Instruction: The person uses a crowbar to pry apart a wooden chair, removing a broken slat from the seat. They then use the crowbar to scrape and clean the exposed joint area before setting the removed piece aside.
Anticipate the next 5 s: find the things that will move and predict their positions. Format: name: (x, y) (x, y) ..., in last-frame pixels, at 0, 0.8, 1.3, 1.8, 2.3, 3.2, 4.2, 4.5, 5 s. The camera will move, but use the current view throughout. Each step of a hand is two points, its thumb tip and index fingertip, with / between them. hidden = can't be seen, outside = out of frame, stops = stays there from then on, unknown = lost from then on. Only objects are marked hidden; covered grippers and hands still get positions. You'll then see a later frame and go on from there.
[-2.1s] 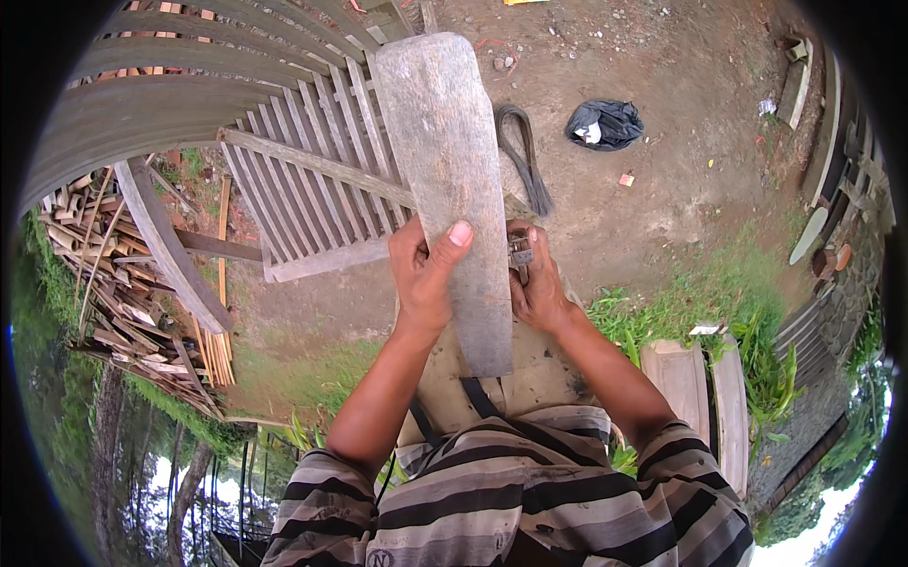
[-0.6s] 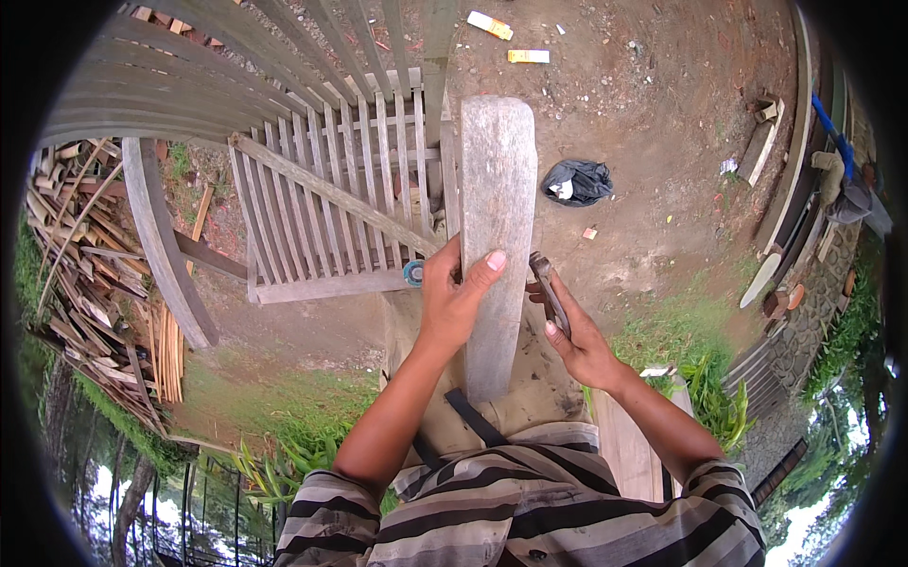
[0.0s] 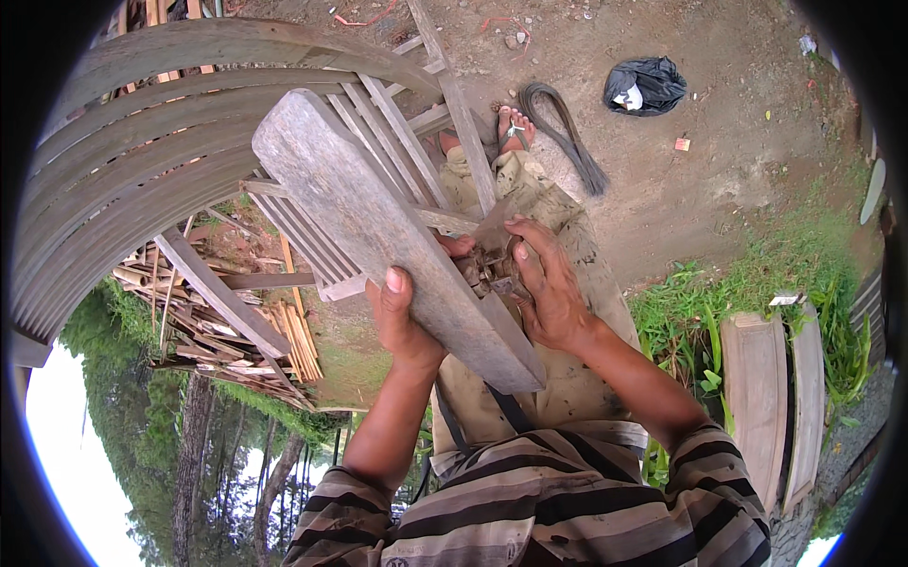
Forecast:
weathered wooden armrest plank: (397, 244) (396, 235) (405, 225) (421, 203) (409, 200) (433, 199) (413, 201) (422, 202) (432, 191)
rusty metal pincers: (502, 274) (515, 265) (532, 269) (540, 266) (533, 257) (559, 241) (513, 228) (524, 257) (583, 189)
left hand: (390, 276)/(441, 246) (401, 281)/(450, 242) (416, 272)/(457, 236) (424, 272)/(453, 228) (399, 235)/(446, 214) (409, 198)/(446, 179) (381, 188)/(429, 176) (404, 205)/(441, 189) (408, 187)/(440, 164)
right hand: (517, 288)/(507, 246) (514, 268)/(505, 246) (523, 274)/(519, 242) (512, 249)/(498, 211) (517, 284)/(516, 218) (567, 261)/(555, 188) (524, 250)/(502, 181) (535, 289)/(516, 206) (574, 215)/(576, 154)

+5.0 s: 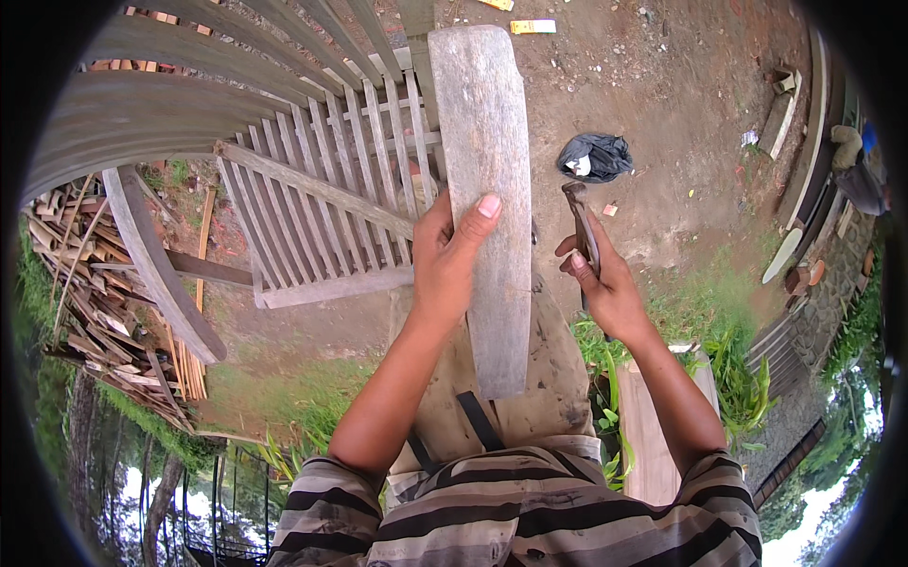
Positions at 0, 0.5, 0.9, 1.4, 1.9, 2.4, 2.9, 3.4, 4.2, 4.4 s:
weathered wooden armrest plank: (490, 206) (457, 196) (450, 198) (469, 182) (493, 155) (500, 143) (493, 137) (479, 129) (444, 149) (438, 124)
rusty metal pincers: (583, 234) (529, 275) (542, 281) (552, 251) (561, 58) (565, 18) (562, 20) (553, 33) (614, 137) (622, 125)
left hand: (489, 195)/(488, 184) (458, 133)/(422, 106) (469, 91)/(400, 50) (490, 73)/(416, 31) (518, 69)/(454, 41) (522, 53)/(454, 29) (489, 50)/(388, 5) (511, 70)/(380, 22) (456, 82)/(349, 66) (464, 65)/(338, 57)
right hand: (573, 252)/(581, 206) (520, 271)/(526, 247) (535, 274)/(538, 256) (543, 244)/(543, 222) (529, 47)/(523, 31) (522, 19)/outside (510, 17)/outside (536, 22)/(519, 7) (609, 142)/(600, 133) (618, 130)/(608, 121)

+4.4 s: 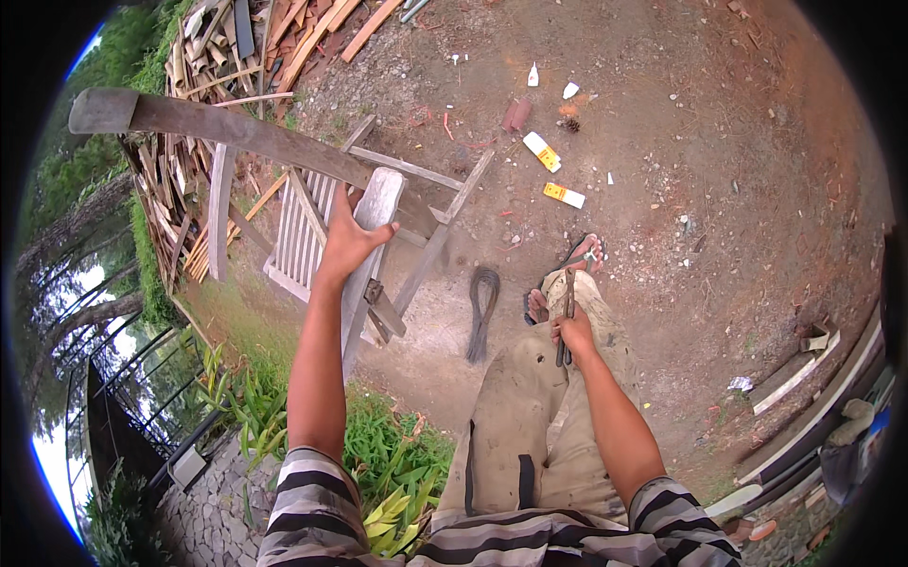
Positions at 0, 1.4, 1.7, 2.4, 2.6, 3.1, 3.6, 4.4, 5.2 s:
weathered wooden armrest plank: (363, 255) (355, 260) (341, 266) (344, 260) (345, 257) (381, 265) (404, 257) (362, 259) (346, 270)
rusty metal pincers: (566, 315) hidden hidden (559, 178) stops
left hand: (395, 227)/(343, 183) (387, 231)/(318, 201) (363, 235)/(325, 219) (362, 232)/(336, 225) (363, 240)/(331, 230) (394, 247)/(343, 251) (405, 241)/(355, 243) (385, 228)/(342, 231) (376, 202)/(339, 189)
right hand: (558, 317)/(559, 306) (394, 190)/(375, 175) (366, 192)/(352, 179) (374, 175)/(364, 164) (364, 183)/(341, 169) (382, 201)/(357, 188) (386, 199)/(356, 185) (370, 183)/(351, 175) (247, 129)/(214, 133)

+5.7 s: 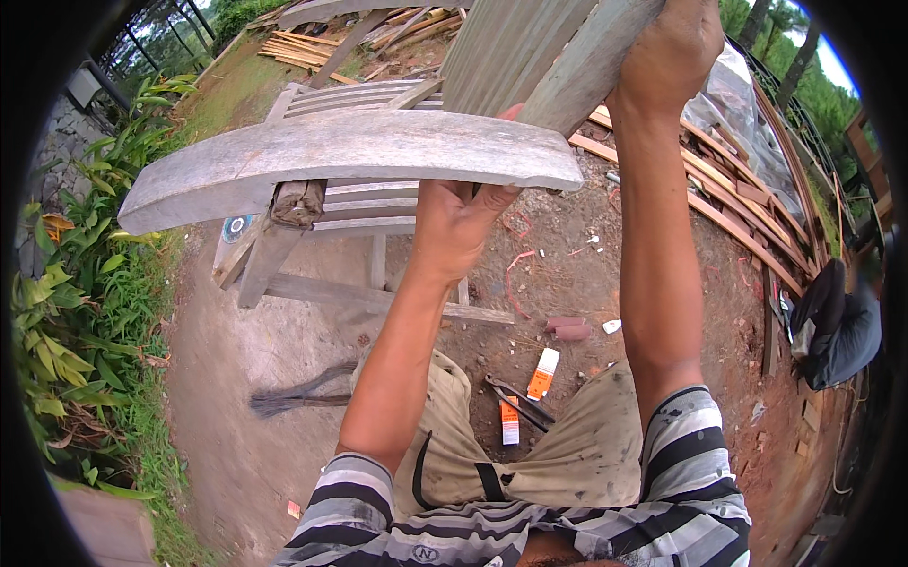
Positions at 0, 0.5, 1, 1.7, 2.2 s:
weathered wooden armrest plank: (355, 153) (375, 133) (376, 146) (385, 127) (416, 199)
left hand: (532, 181)/(511, 124) (568, 173)/(555, 143) (558, 157)/(558, 135) (569, 176)/(562, 151) (485, 161)/(504, 145)
right hand: outside (678, 177)/(699, 172) (581, 179)/(608, 177) (586, 183)/(593, 197) (541, 229)/(576, 216)

